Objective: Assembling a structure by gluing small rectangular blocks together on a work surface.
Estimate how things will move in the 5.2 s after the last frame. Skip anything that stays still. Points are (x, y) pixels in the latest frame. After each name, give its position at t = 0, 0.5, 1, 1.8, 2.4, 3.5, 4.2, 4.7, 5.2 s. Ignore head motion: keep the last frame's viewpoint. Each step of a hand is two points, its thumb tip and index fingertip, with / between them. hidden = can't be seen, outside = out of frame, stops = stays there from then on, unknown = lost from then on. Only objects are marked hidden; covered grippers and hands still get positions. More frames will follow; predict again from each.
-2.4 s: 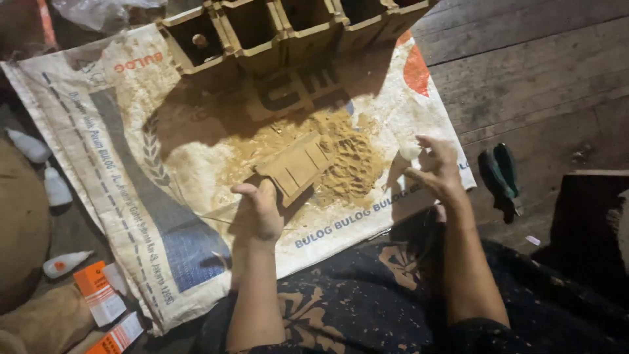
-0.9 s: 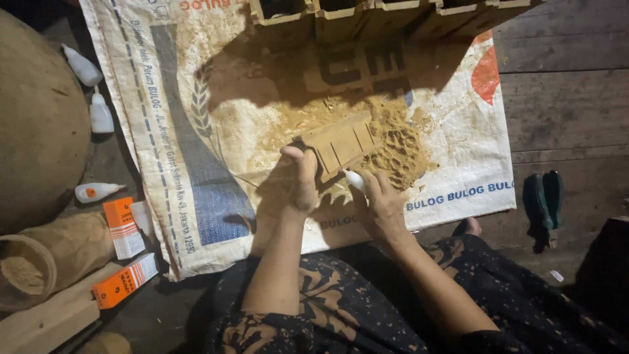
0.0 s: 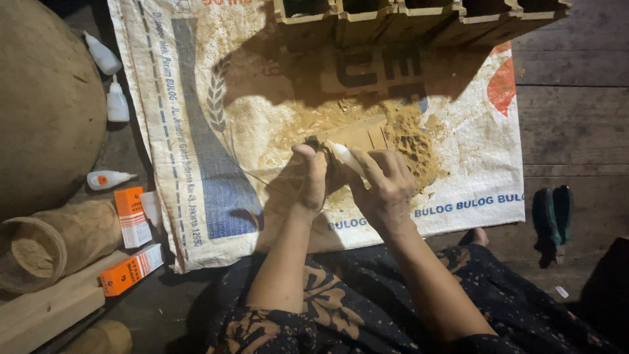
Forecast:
small white glue bottle: (344, 155) (339, 157) (337, 157) (337, 158) (347, 153) (367, 150) (376, 146) (382, 145) (389, 143)
left hand: (322, 134)/(358, 153) (315, 132)/(351, 141) (324, 137)/(351, 148) (315, 140)/(358, 153) (328, 140)/(359, 159) (303, 151)/(337, 171) (295, 154)/(334, 173) (294, 155)/(336, 168) (312, 150)/(331, 176)
right hand: (348, 163)/(351, 153) (347, 162)/(346, 156) (345, 167)/(344, 157) (344, 166)/(342, 158) (358, 162)/(355, 157) (371, 156)/(373, 152) (380, 152)/(383, 149) (385, 152)/(389, 146) (392, 150)/(396, 145)

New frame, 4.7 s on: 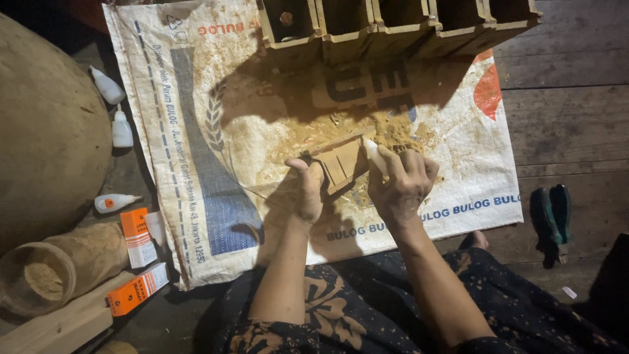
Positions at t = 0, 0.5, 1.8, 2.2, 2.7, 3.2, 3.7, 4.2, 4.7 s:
small grooved wooden box: (340, 161) (340, 160) (342, 159) (309, 139) (294, 137) (313, 150) (332, 157) (335, 159) (327, 150)
small white glue bottle: (374, 151) (380, 150) (423, 145) (477, 168) (475, 169) stops
left hand: (290, 167)/(333, 177) (308, 160)/(328, 185) (322, 165)/(317, 173) (330, 167)/(319, 176) (315, 166)/(302, 173) (287, 133)/(289, 146) (304, 145)/(296, 154) (302, 141)/(297, 150) (301, 171)/(270, 140)
right hand: (376, 158)/(379, 152) (383, 156)/(385, 151) (420, 152)/(432, 147) (468, 170)/(489, 164) (479, 181)/(497, 162) (386, 157)/(397, 140) (403, 176)/(404, 173) (378, 169)/(380, 163) (379, 194)/(373, 195)

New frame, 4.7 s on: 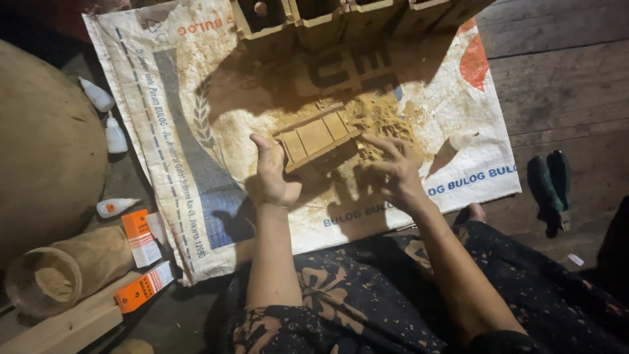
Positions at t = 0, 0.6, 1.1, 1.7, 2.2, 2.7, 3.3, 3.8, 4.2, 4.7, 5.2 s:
small grooved wooden box: (316, 139) (324, 155) (347, 145) (334, 151) stops
left hand: (291, 162)/(258, 134) (285, 154)/(293, 148) (340, 152)/(334, 141) (317, 149)/(310, 176) (320, 151)/(320, 169) (321, 168)/(325, 172) (326, 157)/(321, 176) (330, 164)/(322, 175) (340, 165)/(320, 180) (330, 162)/(323, 173) (325, 163)/(319, 170)
right hand: (370, 178)/(364, 179) (358, 181)/(359, 184) (380, 159)/(380, 154) (380, 147)/(383, 142) (373, 141)/(382, 131) (369, 143)/(381, 133) (374, 149)/(382, 130) (378, 145)/(381, 140) (363, 138)/(378, 130) (360, 150)/(381, 125) (368, 156)/(364, 150)

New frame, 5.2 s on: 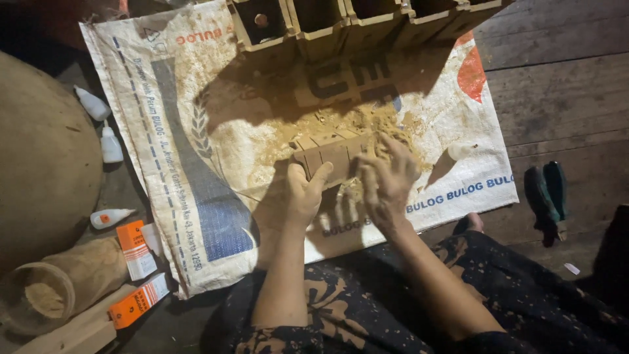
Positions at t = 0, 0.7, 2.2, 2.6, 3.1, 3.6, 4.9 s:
small grooved wooden box: (330, 157) (336, 157) (331, 157) (332, 149) (343, 155) (343, 157) (341, 151)
left hand: (321, 171)/(315, 177) (335, 178)/(320, 179) (335, 179)/(331, 169) (330, 176)/(316, 177) (342, 183)/(325, 181) (339, 187)/(330, 171) (333, 182)/(322, 172)
right hand: (365, 164)/(360, 158) (384, 145)/(390, 153) (329, 178)/(327, 154) (380, 165)/(383, 162) (371, 143)/(375, 156) (327, 179)/(322, 147) (382, 166)/(387, 168)

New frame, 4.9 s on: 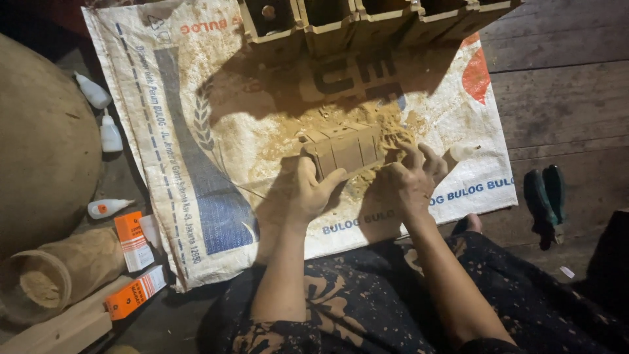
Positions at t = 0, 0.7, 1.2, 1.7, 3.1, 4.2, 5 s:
small grooved wooden box: (343, 149) (345, 157) (345, 156) (336, 156) (332, 152) (336, 155) (329, 151)
left hand: (335, 180)/(323, 170) (335, 200)/(333, 149) (339, 184)/(334, 162) (328, 188)/(320, 179) (327, 190)/(321, 173) (329, 178)/(303, 182) (323, 179)/(307, 178)
right hand: (384, 166)/(389, 168) (329, 176)/(326, 157) (330, 181)/(323, 152) (338, 183)/(332, 155) (335, 174)/(327, 154) (381, 148)/(388, 135) (386, 162)/(389, 162)

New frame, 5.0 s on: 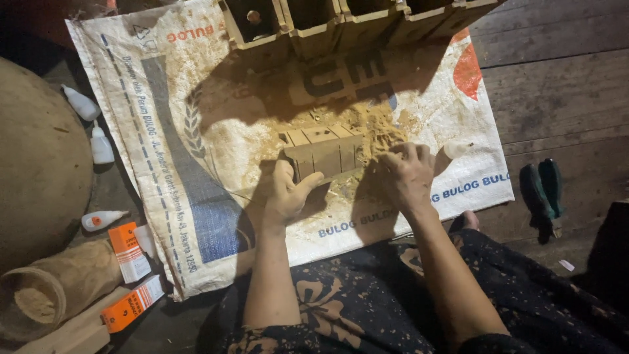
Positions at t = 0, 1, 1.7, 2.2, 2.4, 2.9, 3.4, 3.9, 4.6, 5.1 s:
left hand: (316, 181)/(300, 181) (324, 182)/(301, 182) (320, 183)/(303, 177) (328, 187)/(310, 170) (326, 185)/(310, 179) (320, 186)/(306, 173) (315, 187)/(306, 177) (320, 183)/(311, 169) (322, 192)/(306, 165) (321, 192)/(311, 165)
right hand: (380, 162)/(383, 162) (356, 154)/(371, 135) (379, 160)/(383, 163) (327, 167)/(333, 151) (329, 167)/(330, 147) (337, 175)/(333, 149) (328, 177)/(320, 161) (379, 152)/(381, 160) (337, 168)/(337, 151) (332, 175)/(324, 163)

